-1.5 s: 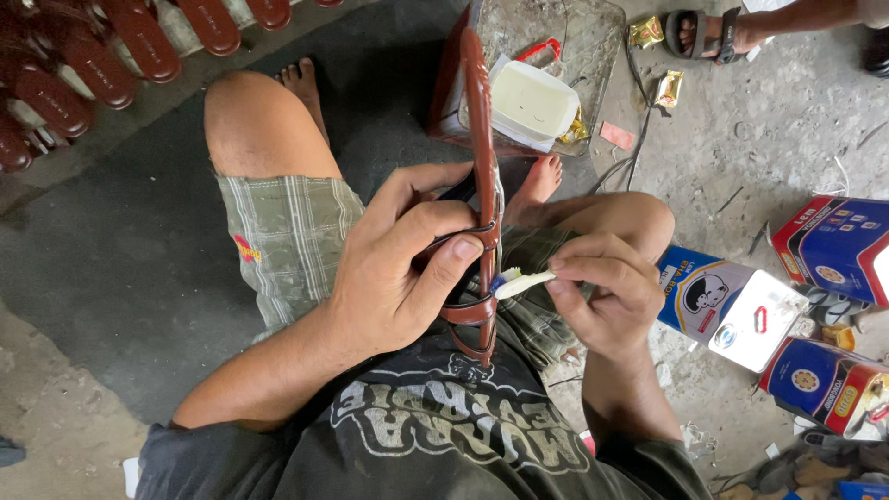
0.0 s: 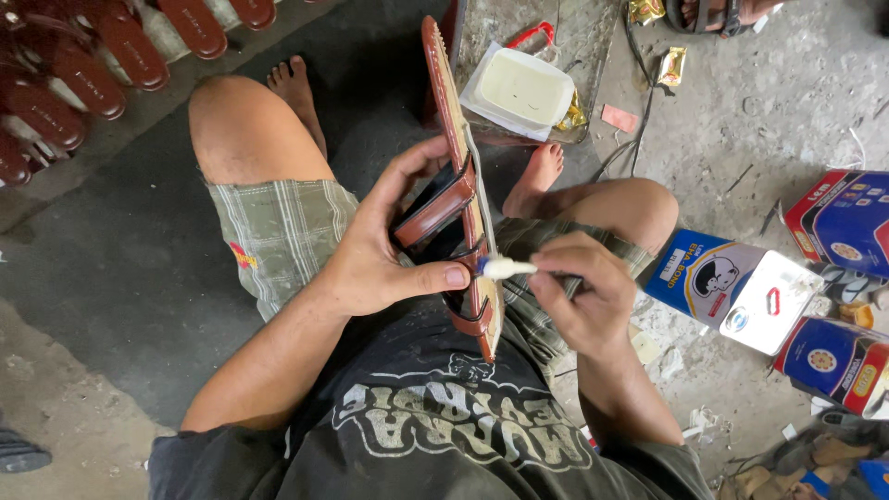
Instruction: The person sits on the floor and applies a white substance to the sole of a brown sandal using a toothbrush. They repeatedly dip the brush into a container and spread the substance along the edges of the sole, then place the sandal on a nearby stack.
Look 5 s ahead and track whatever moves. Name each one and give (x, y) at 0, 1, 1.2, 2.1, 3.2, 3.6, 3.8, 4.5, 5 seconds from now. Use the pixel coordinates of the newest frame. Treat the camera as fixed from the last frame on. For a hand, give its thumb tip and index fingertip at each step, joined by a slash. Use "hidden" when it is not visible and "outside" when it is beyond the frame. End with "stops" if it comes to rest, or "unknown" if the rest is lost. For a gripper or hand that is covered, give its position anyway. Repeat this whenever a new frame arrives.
white and blue toothbrush: (531, 268) (530, 288) (532, 280) (531, 232) (630, 33) (653, 35) stops
brown strappy sandal with tan underside: (458, 194) (454, 188) (456, 191) (473, 205) (541, 180) outside outside outside outside
left hand: (463, 278)/(443, 147) (455, 268)/(437, 133) (458, 267)/(439, 139) (457, 271)/(452, 137) (516, 123)/(544, 90) outside outside outside outside
right hand: (534, 273)/(543, 260) (536, 283)/(547, 271) (541, 277)/(552, 265) (542, 243)/(533, 234) (604, 86)/(591, 75) (604, 76)/(617, 85) (617, 57)/(641, 64) (623, 38)/(643, 50) (623, 41)/(642, 53)

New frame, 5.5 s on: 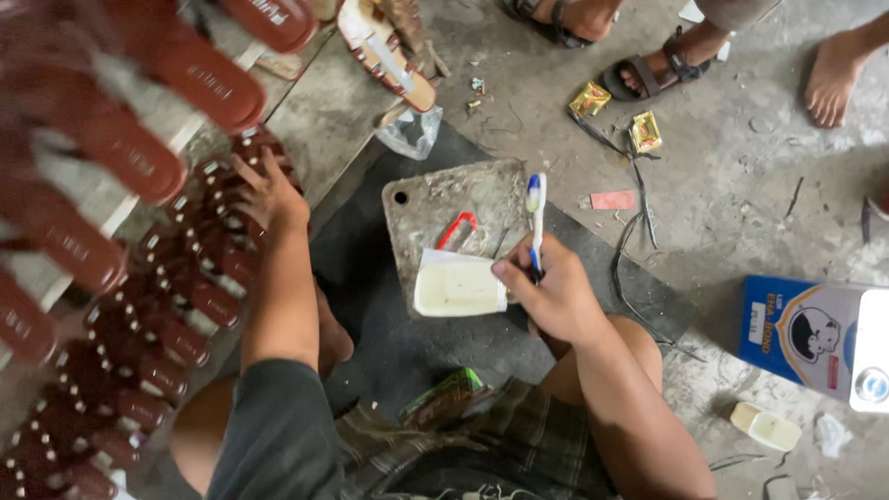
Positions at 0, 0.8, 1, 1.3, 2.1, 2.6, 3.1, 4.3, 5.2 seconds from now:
white and blue toothbrush: (538, 229) (503, 318) (546, 256) (524, 259) (396, 390) (439, 447) (452, 310) (423, 498) outside
brown strappy sandal with tan underside: hidden (345, 241) (339, 220) (319, 208) (321, 444) (359, 461) (385, 492) (342, 490) outside
left hand: (291, 200)/(264, 153) (342, 257)/(309, 245) (367, 266)/(317, 245) (330, 237)/(298, 233) (238, 465)/(234, 454) (309, 470)/(289, 392) (349, 496)/(348, 412) outside outside
right hand: (501, 266)/(528, 269) (467, 338)/(481, 340) (519, 276)/(521, 264) (486, 269)/(491, 266) (394, 448)/(393, 413) (421, 480)/(430, 447) (462, 323)/(458, 309) outside/(430, 499) outside

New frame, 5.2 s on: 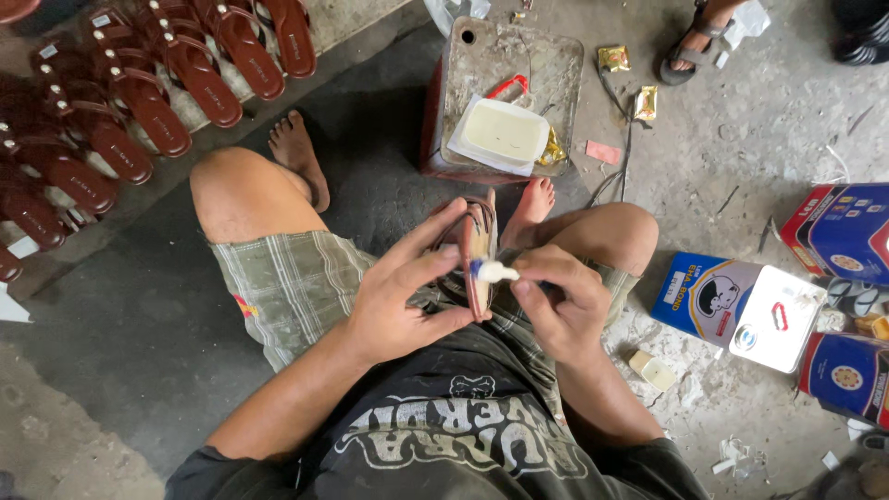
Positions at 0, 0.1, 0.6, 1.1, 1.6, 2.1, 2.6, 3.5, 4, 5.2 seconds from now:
white and blue toothbrush: (514, 275) (515, 291) (524, 276) (533, 280) (536, 288) (582, 309) (514, 266) (519, 279) (521, 283) (562, 168)
brown strappy sandal with tan underside: (478, 257) (476, 259) (479, 266) (486, 278) (483, 297) (475, 293) (466, 291) (461, 295) (465, 298) (430, 272)
left hand: (479, 318)/(459, 249) (481, 325)/(450, 237) (485, 333)/(467, 225) (483, 342)/(471, 217) (475, 344)/(471, 209) (447, 259)/(450, 180) (439, 252)/(442, 183) (441, 261)/(444, 187) (442, 267)/(451, 197) (396, 247)/(402, 181)
right hand: (520, 281)/(525, 271) (520, 292)/(524, 282) (529, 280)/(536, 271) (541, 279)/(547, 272) (544, 281)/(551, 272) (592, 310)/(584, 290) (523, 260)/(533, 257) (533, 271)/(543, 266) (532, 273)/(544, 267) (557, 170)/(561, 158)

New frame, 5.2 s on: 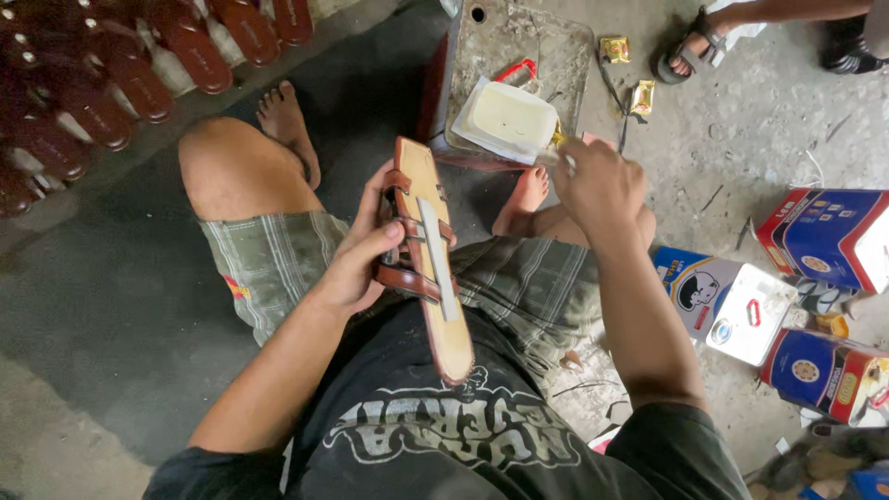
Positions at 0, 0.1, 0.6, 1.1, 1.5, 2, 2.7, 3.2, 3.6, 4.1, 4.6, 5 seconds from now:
white and blue toothbrush: (564, 160) (555, 180) (516, 247) (513, 268) (520, 276) (505, 281) (551, 128) (540, 202) (510, 252) (515, 271) (525, 280) (518, 278)
brown strappy sandal with tan underside: (431, 258) (439, 259) (471, 277) (468, 275) (463, 274) (456, 265) (454, 307) (431, 224) (457, 236) (449, 217) (447, 212) (449, 221)
left hand: (399, 231)/(405, 161) (416, 247)/(408, 158) (465, 289)/(452, 178) (459, 280)/(439, 168) (456, 276)/(433, 168) (432, 259)/(416, 150) (406, 360)/(448, 211) (421, 272)/(381, 125) (452, 291)/(411, 131) (450, 270)/(397, 125) (445, 264)/(389, 122) (449, 267)/(402, 124)
right hand: (558, 161)/(563, 150) (560, 188)/(565, 176) (522, 250)/(529, 239) (522, 268)/(529, 259) (535, 277)/(538, 264) (513, 281)/(521, 270) (552, 136)/(553, 129) (549, 213)/(550, 201) (521, 256)/(524, 245) (520, 270)/(528, 263) (538, 282)/(541, 269) (529, 275)/(536, 266)

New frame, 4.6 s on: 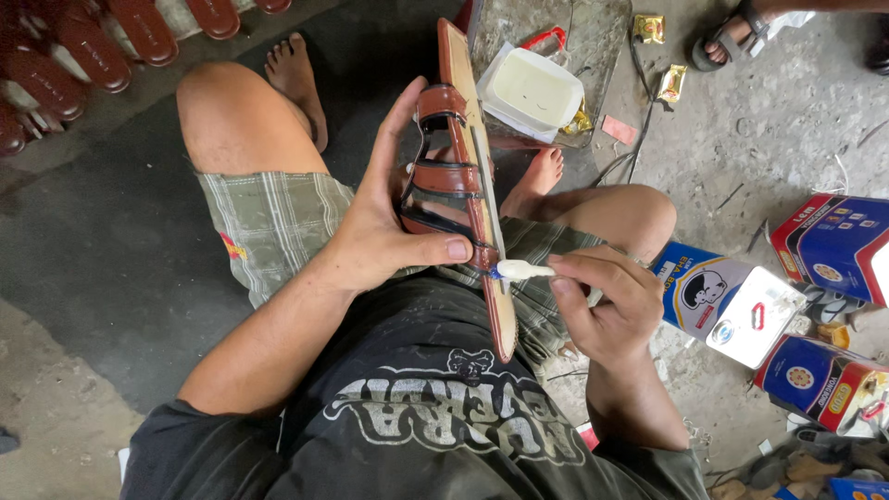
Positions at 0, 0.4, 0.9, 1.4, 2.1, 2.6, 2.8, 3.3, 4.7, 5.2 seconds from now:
white and blue toothbrush: (545, 271) (538, 268) (578, 265) (599, 130) (564, 206) (531, 259) (528, 273) (537, 273) (590, 211) (576, 238)
brown strappy sandal with tan underside: (472, 192) (474, 201) (503, 171) (482, 164) (471, 190) (492, 197) (483, 188) (492, 217) (520, 274) (511, 274)
left hand: (465, 247)/(417, 88) (470, 251)/(432, 91) (451, 162)/(394, 79) (477, 205)/(449, 125) (463, 220)/(448, 226) (481, 238)/(483, 245) (474, 232)/(477, 228) (485, 247)/(478, 195) (523, 252)/(543, 137) (517, 238)/(533, 124)
right hand: (559, 274)/(564, 261) (550, 266)/(559, 258) (543, 225)/(571, 227) (599, 153)/(612, 140) (570, 219)/(571, 196) (538, 267)/(541, 253) (531, 281)/(537, 269) (539, 276)/(546, 266) (591, 216)/(606, 206) (577, 240)/(592, 239)

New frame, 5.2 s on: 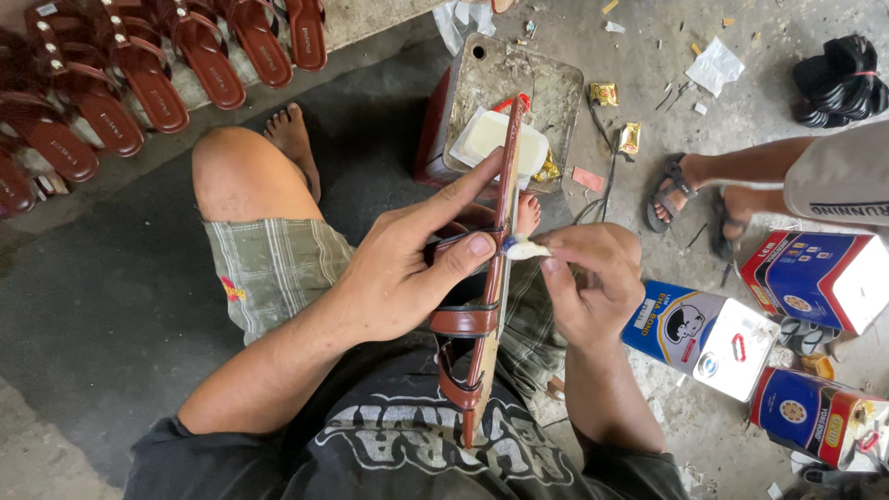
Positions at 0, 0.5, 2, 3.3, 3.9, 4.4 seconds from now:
white and blue toothbrush: (545, 251) (551, 254) (544, 151) (516, 288) (519, 291) (517, 312)
brown strappy sandal with tan underside: (486, 278) (486, 272) (442, 272) (448, 222) stops
left hand: (488, 246)/(494, 152) (482, 244)/(485, 152) (407, 212)/(460, 203) (453, 289)/(409, 136) stops
right hand: (545, 254)/(557, 251) (562, 258)/(567, 253) (555, 158)/(553, 149) (523, 286)/(527, 278) (531, 290)/(535, 280) (529, 306)/(532, 297)

